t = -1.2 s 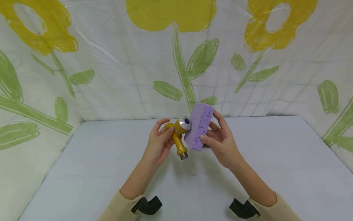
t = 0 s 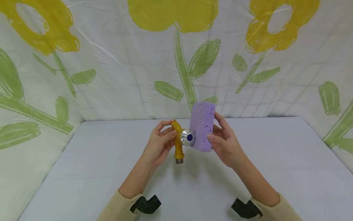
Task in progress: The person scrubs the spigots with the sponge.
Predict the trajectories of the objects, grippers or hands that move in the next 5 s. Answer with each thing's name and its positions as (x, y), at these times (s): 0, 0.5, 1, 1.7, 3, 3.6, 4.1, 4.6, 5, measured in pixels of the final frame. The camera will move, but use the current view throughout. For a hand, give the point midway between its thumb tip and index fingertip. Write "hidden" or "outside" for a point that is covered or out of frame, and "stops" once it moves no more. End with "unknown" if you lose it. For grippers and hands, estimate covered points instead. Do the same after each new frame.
purple sponge: (202, 127) (200, 134) (204, 140) (210, 147) (208, 146) (207, 141) (206, 141) (207, 140) (204, 139)
left hand: (173, 127) (172, 128) (174, 129) (176, 133) (178, 132) (175, 132) (172, 130) (169, 128) (170, 128)
right hand: (205, 125) (204, 129) (203, 130) (200, 139) (197, 146) (197, 146) (198, 148) (199, 146) (199, 141)

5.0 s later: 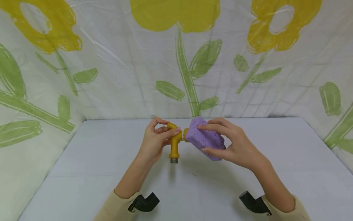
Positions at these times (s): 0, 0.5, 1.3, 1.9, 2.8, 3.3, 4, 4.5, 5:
purple sponge: (205, 139) (205, 138) (202, 138) (203, 137) (201, 135) (205, 131) (210, 130) (219, 132) (234, 131)
right hand: (200, 141) (203, 132) (197, 136) (201, 130) (199, 133) (202, 128) (207, 127) (215, 128) (232, 126)

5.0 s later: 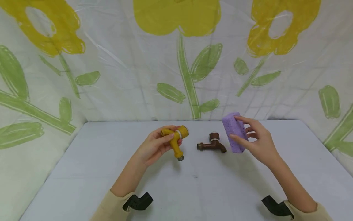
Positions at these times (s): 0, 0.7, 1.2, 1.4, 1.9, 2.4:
purple sponge: (235, 133) (245, 134) (245, 137) (245, 138) (243, 139) (242, 141)
left hand: (172, 133) (170, 133) (172, 137) (173, 139) (175, 143) (175, 144)
right hand: (232, 128) (242, 128) (241, 130) (240, 132) (237, 133) (236, 135)

